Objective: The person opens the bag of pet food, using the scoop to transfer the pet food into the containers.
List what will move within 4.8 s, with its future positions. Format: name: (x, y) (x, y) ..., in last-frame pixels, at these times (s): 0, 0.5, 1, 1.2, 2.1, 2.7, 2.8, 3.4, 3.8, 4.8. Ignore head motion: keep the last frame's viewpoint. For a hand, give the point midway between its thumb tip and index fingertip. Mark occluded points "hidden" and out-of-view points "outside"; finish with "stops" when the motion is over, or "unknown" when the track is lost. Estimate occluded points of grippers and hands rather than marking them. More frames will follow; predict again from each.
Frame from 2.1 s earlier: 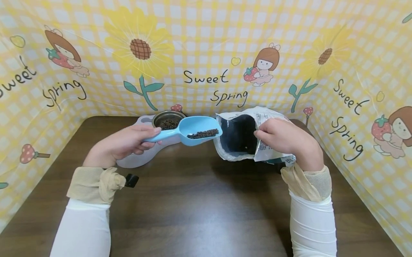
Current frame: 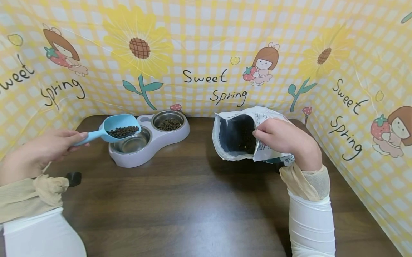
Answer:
left hand: (85, 140) (87, 140) (88, 144) (88, 145) (87, 148) (85, 147) (86, 147) (85, 147) (86, 150) (88, 143)

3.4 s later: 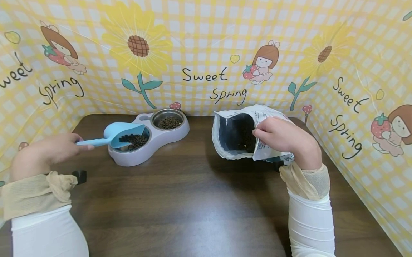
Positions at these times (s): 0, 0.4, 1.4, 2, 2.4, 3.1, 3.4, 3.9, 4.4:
light blue plastic scoop: (117, 135) (118, 134) (121, 128) (131, 123) (139, 122) (177, 137) (197, 140) (219, 140) (230, 132)
left hand: (84, 146) (85, 149) (87, 142) (100, 138) (105, 138) (140, 144) (161, 146) (184, 145) (204, 138)

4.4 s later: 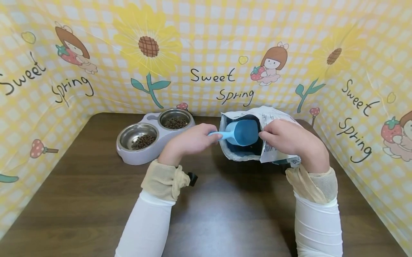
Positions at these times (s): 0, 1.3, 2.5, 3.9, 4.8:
light blue plastic scoop: (238, 133) (245, 131) (245, 140) (243, 139) (243, 138)
left hand: (211, 138) (231, 140) (228, 148) (226, 144) (222, 143)

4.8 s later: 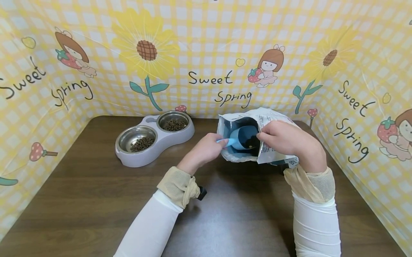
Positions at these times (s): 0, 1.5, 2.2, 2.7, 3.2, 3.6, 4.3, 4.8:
light blue plastic scoop: (240, 139) (239, 141) (238, 140) (237, 140) (236, 140) (233, 138) (225, 135) (213, 132)
left hand: (220, 145) (215, 148) (214, 146) (212, 145) (211, 144) (205, 143) (194, 140) (181, 137)

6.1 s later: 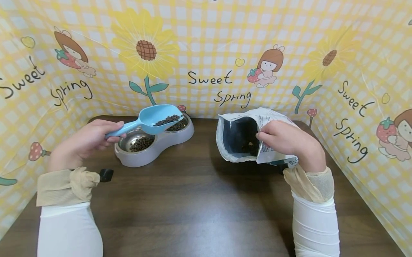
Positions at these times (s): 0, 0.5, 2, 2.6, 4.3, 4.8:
light blue plastic scoop: (152, 121) (127, 124) (125, 135) (127, 137) hidden (120, 131)
left hand: (120, 130) (94, 136) (100, 144) (98, 149) unknown

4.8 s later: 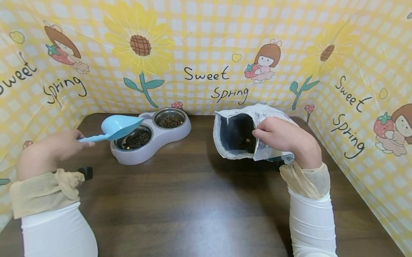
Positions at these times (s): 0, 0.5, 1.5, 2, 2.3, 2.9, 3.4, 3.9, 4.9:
light blue plastic scoop: (115, 128) (117, 119) (171, 130) (178, 137) (179, 142) stops
left hand: (83, 144) (89, 136) (142, 142) (152, 147) (155, 150) (155, 152) (154, 152) (170, 138) (213, 148)

